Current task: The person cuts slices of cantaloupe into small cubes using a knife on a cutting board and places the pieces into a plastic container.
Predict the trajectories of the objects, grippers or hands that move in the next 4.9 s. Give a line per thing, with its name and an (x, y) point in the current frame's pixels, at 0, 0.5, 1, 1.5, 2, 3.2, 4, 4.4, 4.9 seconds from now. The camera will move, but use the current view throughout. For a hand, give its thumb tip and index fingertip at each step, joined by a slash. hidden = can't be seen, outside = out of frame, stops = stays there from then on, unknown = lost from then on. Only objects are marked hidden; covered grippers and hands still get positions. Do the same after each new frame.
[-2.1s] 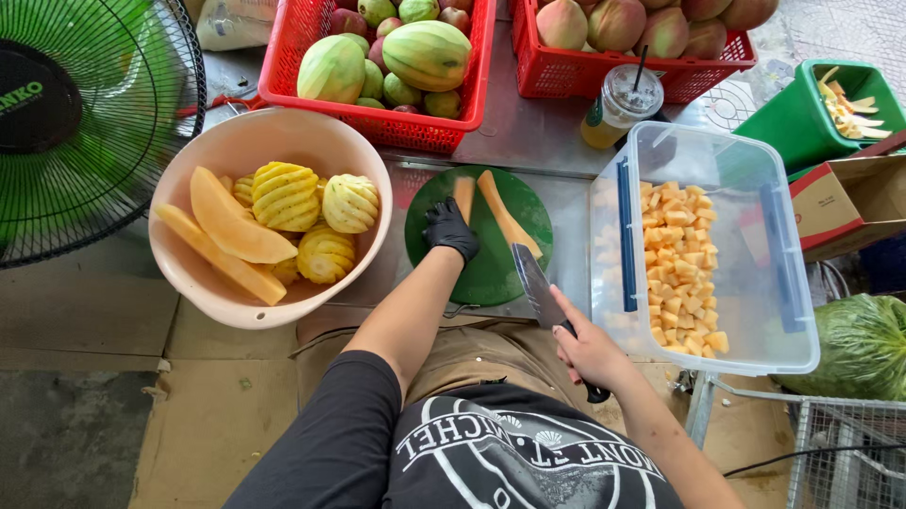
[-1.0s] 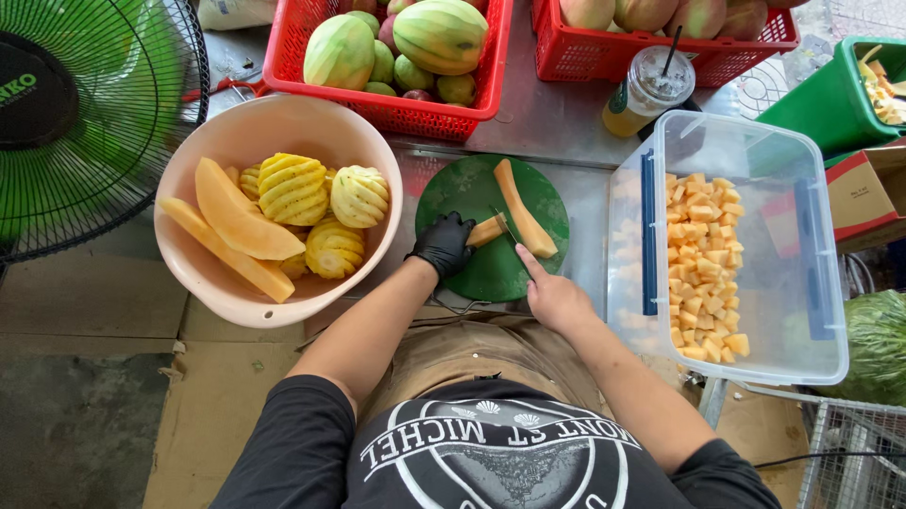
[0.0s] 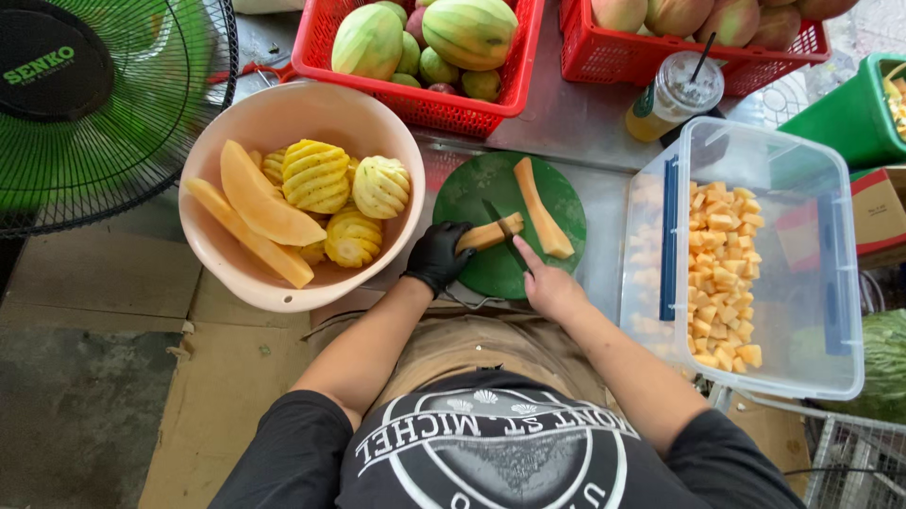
kitchen knife with black handle: (511, 239) (506, 239) (496, 244) (495, 245) (490, 246) (486, 254) (492, 285) (629, 290) (741, 353)
straight cantaloupe strip: (484, 235) (486, 233) (484, 237) (483, 235) (484, 232) (484, 235) (501, 224) (639, 198) (560, 209)
left hand: (474, 251)/(471, 225) (475, 250)/(471, 224) (464, 260)/(464, 228) (459, 261)/(457, 230) (457, 262)/(449, 228) (455, 264)/(435, 232) (491, 231)/(487, 218) (657, 210)/(662, 191) (717, 178)/(720, 163)
right hand: (526, 279)/(515, 237) (522, 280)/(513, 237) (512, 275)/(500, 232) (509, 278)/(496, 234) (508, 281)/(493, 238) (505, 296)/(494, 250) (494, 286)/(486, 252) (621, 286)/(634, 240) (744, 386)/(757, 338)

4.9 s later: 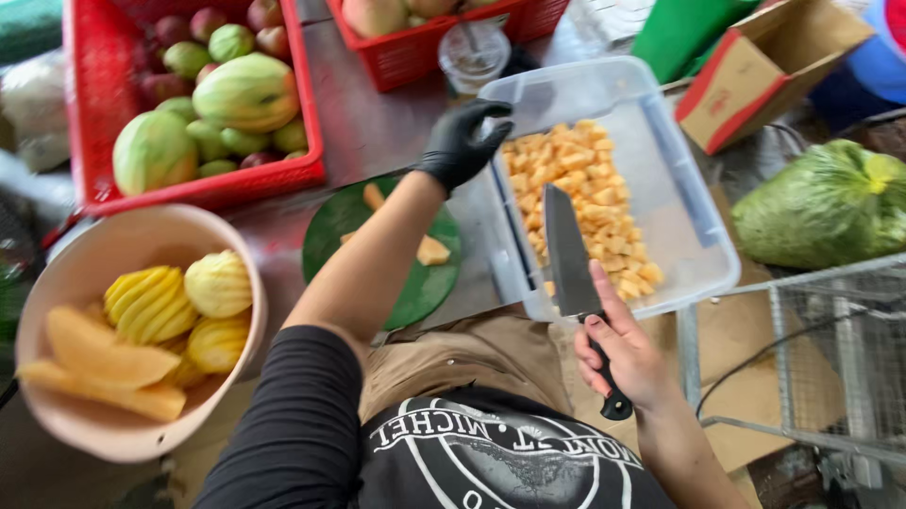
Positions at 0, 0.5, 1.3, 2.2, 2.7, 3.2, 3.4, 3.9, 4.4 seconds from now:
kitchen knife with black handle: (580, 290) (415, 298) (483, 285) (465, 316) (413, 304) (438, 295) (557, 256) (462, 287) (417, 249)
straight cantaloupe strip: (387, 225) (353, 251) (447, 193) (393, 252) (372, 275) (399, 238) (527, 189) hidden hidden
flared cantaloupe strip: (422, 243) (422, 243) (422, 243) (422, 243) (422, 243) (422, 243) (401, 225) (374, 258) (353, 265)
left hand: (503, 130)/(502, 114) (366, 257)/(344, 224) (471, 197)/(463, 163) (405, 233)/(385, 208) (369, 287)/(355, 251) (362, 262)/(363, 221) (387, 219)/(403, 201) (351, 278)/(359, 264) (322, 293)/(327, 269)
right hand: (591, 322)/(591, 268) (425, 310)/(419, 280) (477, 283)/(475, 238) (476, 331)/(466, 296) (424, 314)/(415, 284) (454, 301)/(439, 263) (566, 294)/(568, 237) (502, 343)/(489, 292) (434, 277)/(417, 242)

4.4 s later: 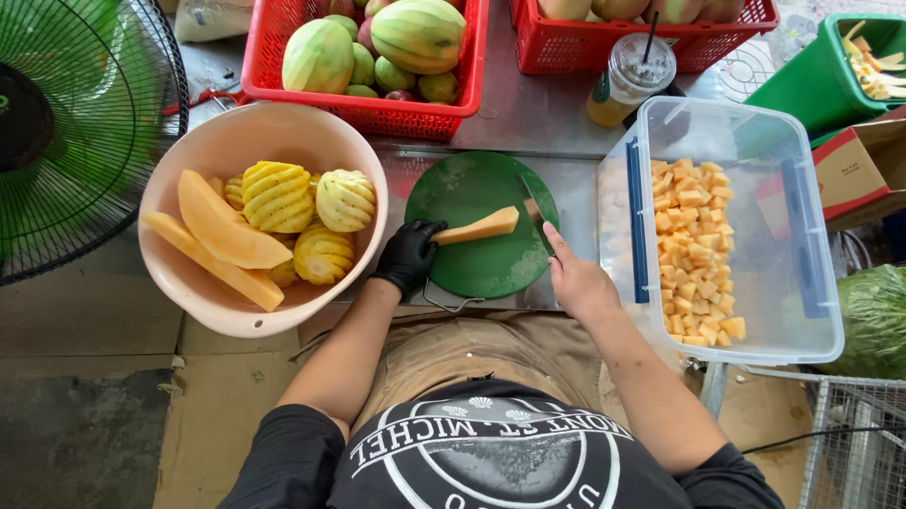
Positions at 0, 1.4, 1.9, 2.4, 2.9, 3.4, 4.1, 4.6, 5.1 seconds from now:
kitchen knife with black handle: (545, 236) (498, 249) (482, 258) (470, 266) (523, 299) (499, 269) (700, 242) (748, 270) (786, 264)
flared cantaloupe strip: (471, 230) (471, 231) (474, 229) (478, 228) (477, 236) (482, 209) (718, 154) (514, 209) (514, 209)
left hand: (434, 247)/(446, 226) (433, 261)/(429, 236) (434, 261)/(425, 241) (436, 260)/(423, 250) (433, 241)/(426, 230) (490, 215)/(474, 188) (737, 167)/(751, 132) (503, 133)/(503, 130) (495, 144)/(492, 146)
right hand: (551, 267)/(546, 230) (519, 287)/(507, 247) (508, 295)/(493, 255) (502, 301)/(484, 260) (540, 317)/(533, 278) (500, 274)/(500, 240) (696, 259)/(732, 217) (741, 300)/(779, 263) (760, 298)/(810, 265)

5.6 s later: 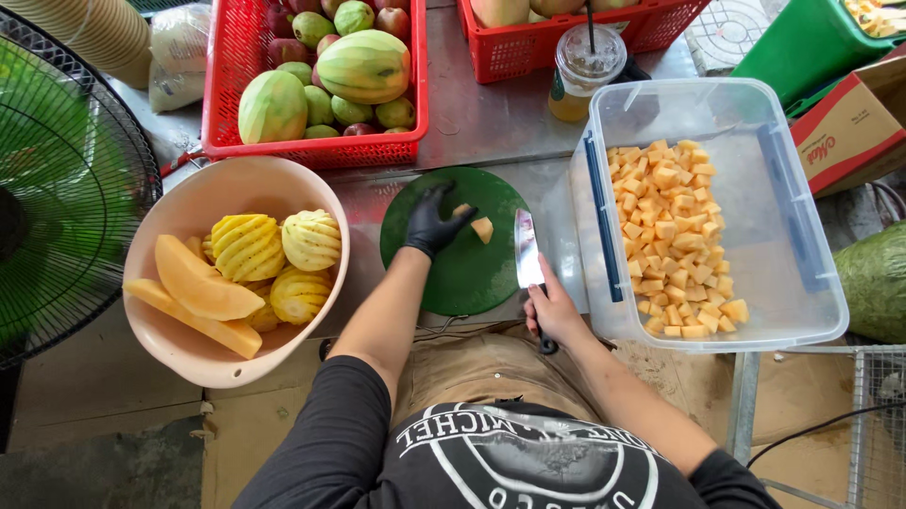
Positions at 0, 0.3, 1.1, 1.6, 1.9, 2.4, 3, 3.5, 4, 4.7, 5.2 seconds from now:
kitchen knife with black handle: (532, 274) (498, 268) outside (626, 208) (534, 203) (530, 215) (548, 225) (544, 242) (506, 206) (510, 228) (487, 282)
flared cantaloupe strip: (473, 221) (481, 227) (678, 301) hidden hidden hidden hidden hidden hidden hidden hidden
wide curved cantaloupe wedge: (198, 287) (198, 287) (198, 287) (198, 287) (214, 274) (218, 246) (373, 254) (476, 218) (477, 217) (445, 223) (430, 191)
left hand: (476, 210)/(456, 183) (498, 227)/(490, 210) (712, 249)/(711, 229) (214, 204)/(207, 179) (243, 309)/(209, 245) (218, 281)/(220, 239) (365, 276)/(373, 253) (475, 245)/(496, 205) (483, 214)/(458, 204) (460, 213)/(435, 197) (401, 167)/(407, 158)
right hand: (529, 287)/(537, 255) (493, 276)/(499, 244) (895, 320)/outside (624, 241)/(652, 190) (539, 250)/(553, 184) (535, 258)/(548, 193) (552, 261)/(568, 201) (548, 263)/(554, 218) (509, 214)/(507, 182) (520, 243)/(509, 228) (510, 309)/(492, 274)

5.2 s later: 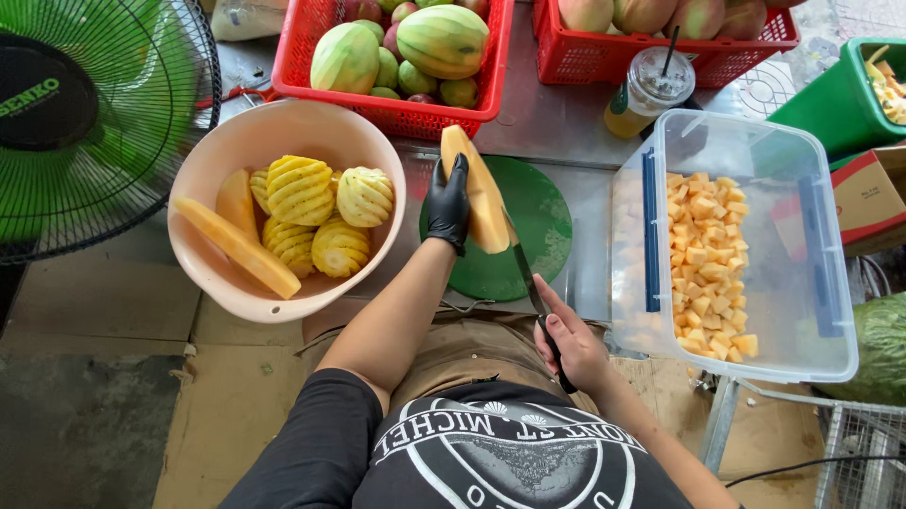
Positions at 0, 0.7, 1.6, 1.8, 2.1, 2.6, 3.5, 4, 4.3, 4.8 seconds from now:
kitchen knife with black handle: (531, 287) (522, 276) (497, 228) (510, 214) (485, 230) (480, 228) (561, 282) (597, 309) (601, 311) (577, 313)
wide curved cantaloupe wedge: (478, 191) (488, 194) (514, 243) (528, 234) (513, 239) (506, 233) (552, 186) (573, 205) (548, 203) (521, 208)
left hand: (458, 161)/(462, 154) (469, 161)/(468, 151) (499, 187)/(522, 186) (501, 205)/(528, 214) (525, 276)/(525, 271) (520, 277)/(516, 258) (505, 193)/(484, 176) (581, 184)/(545, 157) (549, 175)/(521, 152) (499, 157)/(504, 157)
right hand: (550, 317)/(535, 281) (540, 312)/(535, 273) (527, 288)/(538, 249) (541, 283)/(557, 243) (530, 285)/(543, 240) (532, 286)/(532, 241) (567, 331)/(579, 291) (602, 351)/(617, 319) (610, 337)/(608, 301) (605, 338)/(579, 304)

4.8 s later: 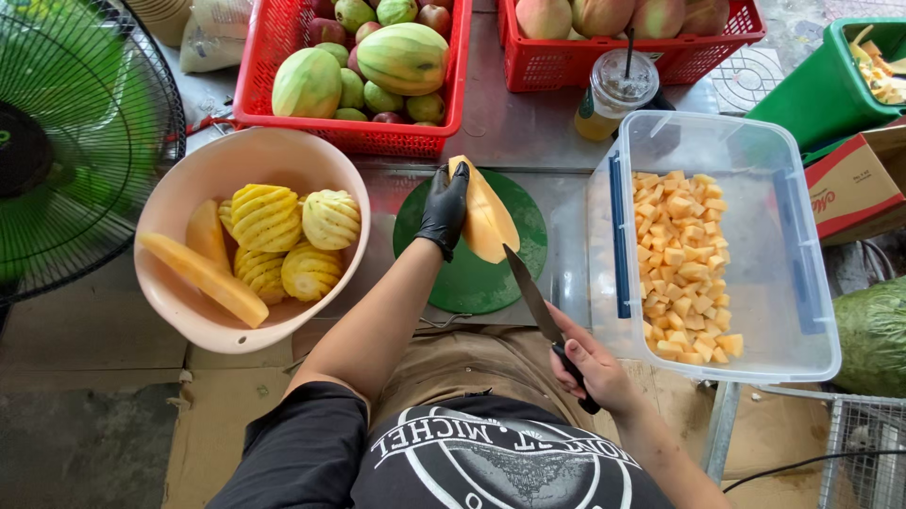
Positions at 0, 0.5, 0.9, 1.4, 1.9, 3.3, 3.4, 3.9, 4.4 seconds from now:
kitchen knife with black handle: (542, 318) (534, 311) (483, 235) (460, 234) (596, 165) (524, 270) (522, 265) (514, 250) (505, 256)
wide curved cantaloupe wedge: (486, 213) (497, 234) (504, 255) (488, 244) (466, 261) (489, 272) (489, 273) (491, 249) (488, 245)
thin cantaloupe slice: hidden hidden hidden hidden (489, 236) (444, 174) stops
left hand: (461, 163)/(468, 162) (466, 185)/(469, 178) (480, 203)/(506, 211) (522, 288)/(517, 255) (475, 305)/(483, 270) (484, 250)/(471, 246) (482, 241)/(469, 234) (498, 255)/(494, 286) (494, 252)/(487, 283)
right hand: (570, 342)/(545, 308) (554, 343)/(544, 304) (526, 311)/(531, 272) (511, 301)/(533, 251) (597, 224)/(631, 176) (530, 277)/(529, 244) (526, 270)/(525, 239) (519, 253)/(516, 225) (515, 259)/(502, 230)

